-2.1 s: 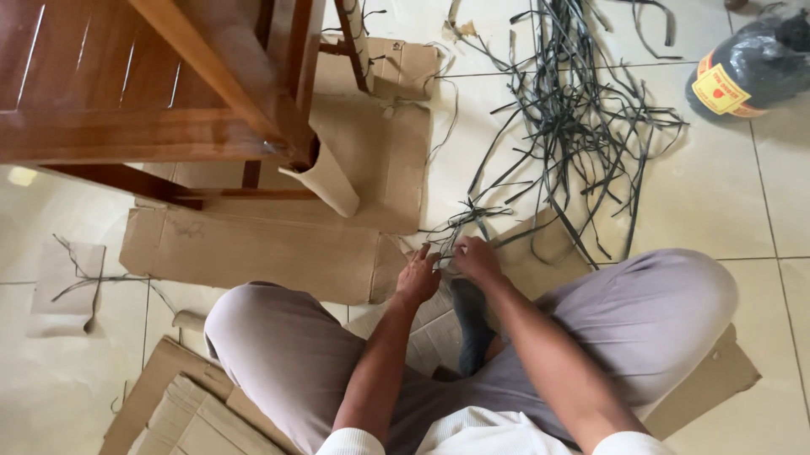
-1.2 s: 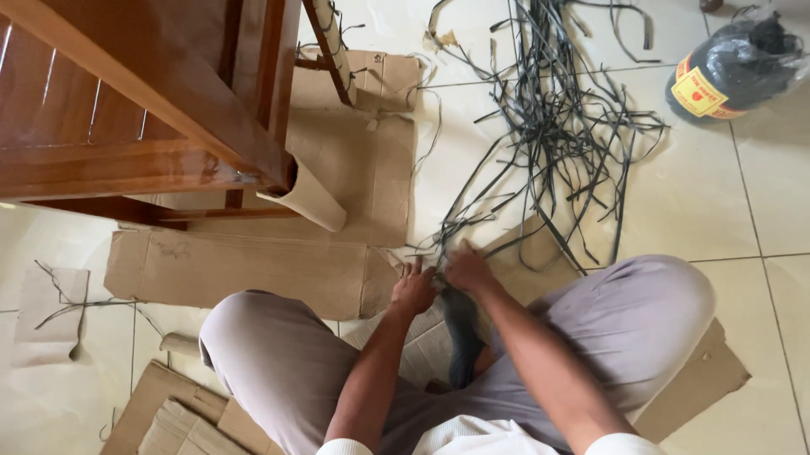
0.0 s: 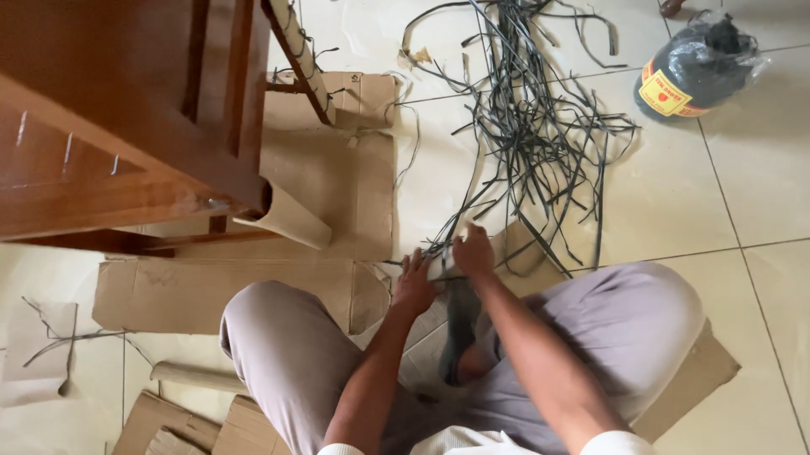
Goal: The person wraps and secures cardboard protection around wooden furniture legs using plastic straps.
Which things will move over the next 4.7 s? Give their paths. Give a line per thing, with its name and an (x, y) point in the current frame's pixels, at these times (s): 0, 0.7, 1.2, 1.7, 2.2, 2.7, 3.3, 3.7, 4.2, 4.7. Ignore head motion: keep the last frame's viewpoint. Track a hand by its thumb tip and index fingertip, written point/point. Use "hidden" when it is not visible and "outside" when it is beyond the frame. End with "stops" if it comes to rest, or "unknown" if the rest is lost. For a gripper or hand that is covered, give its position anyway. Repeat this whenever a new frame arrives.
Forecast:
short black plastic strap: hidden hidden hidden hidden hidden (426, 249) (400, 221) (367, 229) (341, 240) (338, 129)
tangled bunch of black plastic straps: (521, 131) (521, 131) (521, 131) (526, 123) (487, 154) (453, 200) (453, 183) stops
left hand: (439, 289)/(429, 254) (444, 291)/(436, 257) (445, 295)/(437, 259) (446, 291)/(440, 255) (441, 288)/(435, 260) (421, 266)/(422, 261) (401, 227)/(412, 225) (358, 226)/(372, 228) (324, 244)/(334, 241) (291, 233)/(254, 209)
right hand: (458, 236)/(467, 221) (555, 138)/(595, 138) (504, 131)/(536, 96) (523, 132)/(524, 122) (475, 165)/(472, 158) (441, 208)/(430, 202) (394, 194)/(386, 168) (372, 212)/(366, 219) (354, 237)/(364, 239) (347, 127)/(361, 123)

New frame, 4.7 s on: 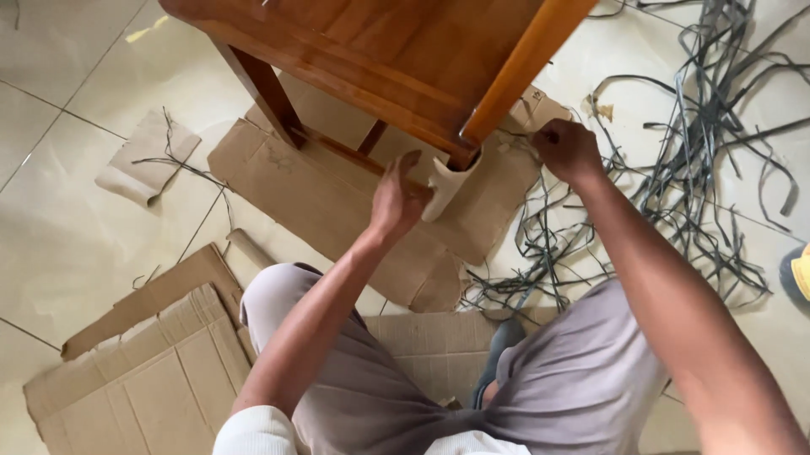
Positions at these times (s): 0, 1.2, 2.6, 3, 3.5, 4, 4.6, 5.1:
rolled cardboard sleeve: (445, 186) (454, 163) (450, 166) (451, 161) (454, 155) stops
short black plastic strap: (519, 135) hidden (426, 156) (423, 165) (427, 162) (437, 164) (452, 169) (449, 171)
left hand: (433, 191)/(417, 151) (467, 174)/(462, 146) (421, 151)/(425, 148) (432, 161)/(438, 157) (435, 160)/(441, 158) (438, 163)/(440, 163) (444, 167)/(445, 162) (454, 195)/(451, 187)
right hand: (530, 138)/(539, 143) (448, 168)/(451, 133) (447, 172)/(449, 138) (448, 170)/(447, 142) (443, 167)/(449, 140) (470, 169)/(470, 145) (458, 174)/(446, 173) (458, 171)/(450, 175)

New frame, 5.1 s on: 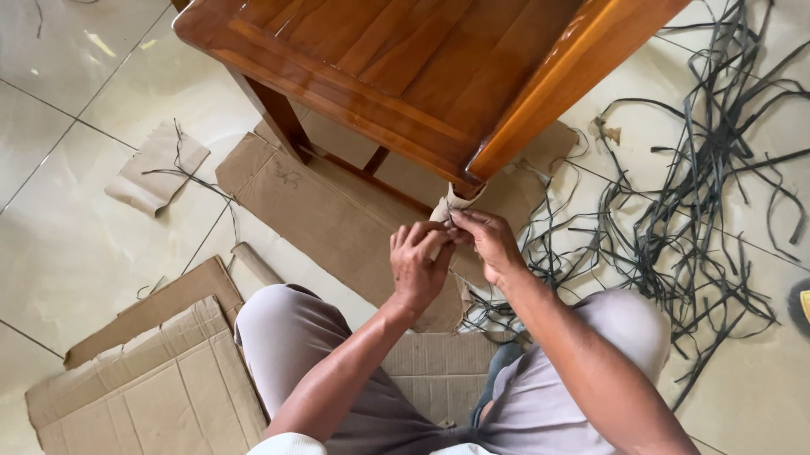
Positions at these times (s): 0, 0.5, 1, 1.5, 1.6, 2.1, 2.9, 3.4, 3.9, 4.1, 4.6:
left hand: (453, 243)/(451, 235) (449, 232)/(437, 214) (446, 224)/(443, 222) (448, 236)/(448, 226) (452, 236)/(451, 229) (455, 236)/(452, 228) (452, 219)/(455, 219) (451, 227)/(449, 215) (452, 228)/(450, 220) (448, 225)/(450, 216) (439, 215)/(439, 211)
right hand: (458, 215)/(450, 218) (457, 215)/(449, 220) (456, 215)/(452, 225) (462, 234)/(463, 230) (466, 231)/(467, 224) (470, 226)/(467, 219) (466, 220)/(470, 215) (465, 224)/(462, 216) (469, 229)/(466, 217) (471, 217)/(477, 212) (486, 199)/(485, 198)

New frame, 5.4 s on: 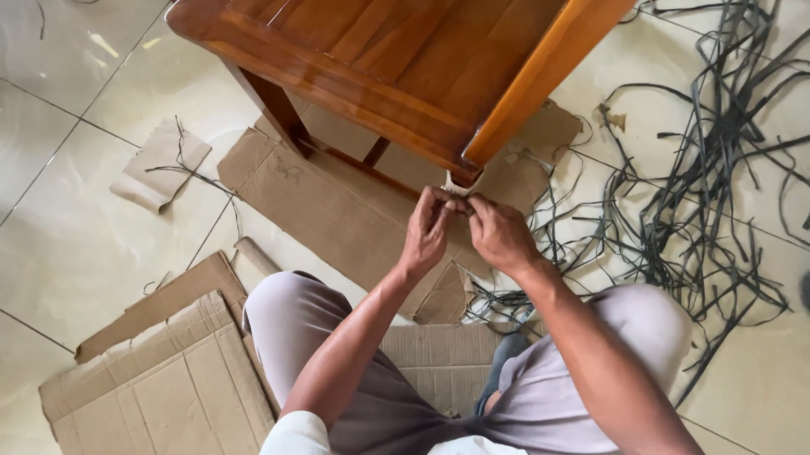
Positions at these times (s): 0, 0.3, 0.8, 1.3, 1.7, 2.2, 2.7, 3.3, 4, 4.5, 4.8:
left hand: (452, 202)/(454, 204) (449, 200)/(448, 204) (444, 199)/(445, 202) (438, 214)/(444, 207) (446, 217)/(447, 208) (451, 208)/(448, 202) (442, 202)/(442, 196) (449, 198)/(450, 197) stops
right hand: (473, 211)/(470, 206) (471, 211)/(468, 211) (484, 199)/(474, 198) (478, 209)/(474, 203) (469, 209)/(463, 203) (463, 211)/(456, 199) stops

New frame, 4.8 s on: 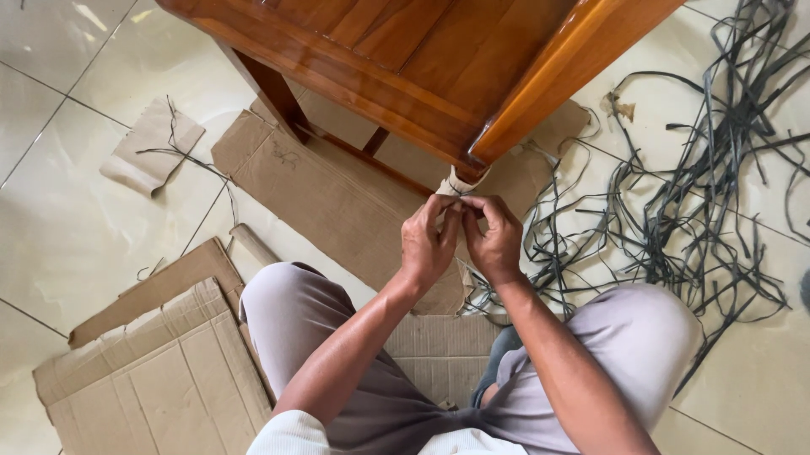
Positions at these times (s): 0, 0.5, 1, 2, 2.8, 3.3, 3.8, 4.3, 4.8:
left hand: (454, 207)/(453, 202) (453, 206)/(453, 195) (449, 205)/(450, 194) (451, 203)/(451, 194) (446, 200)/(444, 195) (457, 205)/(458, 202) (456, 201)/(458, 205) (459, 202)/(449, 205) (470, 215)/(458, 212)
right hand: (468, 208)/(466, 199) (466, 205)/(467, 199) (462, 205)/(462, 198) (466, 205)/(469, 197) (471, 210)/(477, 206) (469, 215)/(471, 209) (468, 217)/(471, 213) (469, 226)/(469, 221) (493, 244)/(491, 239)

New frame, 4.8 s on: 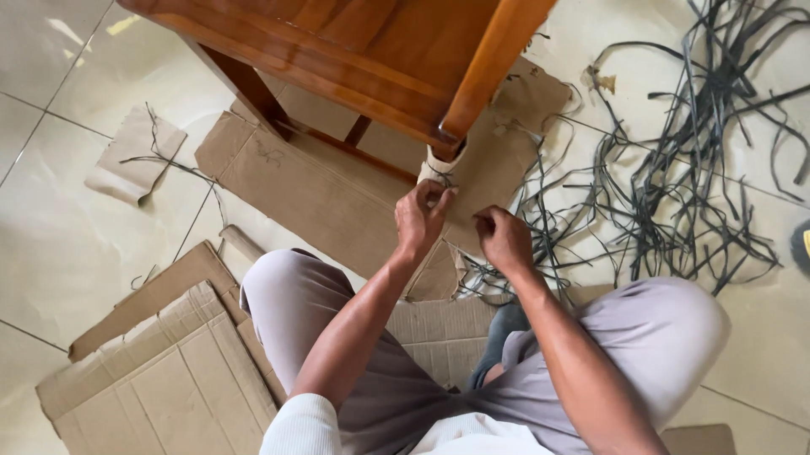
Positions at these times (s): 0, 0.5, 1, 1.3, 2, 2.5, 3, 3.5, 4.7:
black plastic strap: hidden hidden hidden (504, 266) (481, 259) (454, 272) (458, 252) (432, 234) (417, 139)
left hand: (453, 190)/(442, 189) (492, 243)/(490, 239) (495, 282)/(491, 278) (492, 287)/(488, 281) (483, 229)/(486, 242) (450, 214)/(458, 223) (461, 236)/(469, 232) (407, 213)/(415, 212) (402, 140)/(403, 136)
right hand: (478, 219)/(477, 214) (520, 256)/(520, 257) (529, 255)/(542, 242) (522, 248)/(530, 224) (491, 258)/(490, 241) (464, 306)/(468, 312) (471, 248)/(471, 241) (450, 240)/(447, 245) (442, 122)/(443, 128)

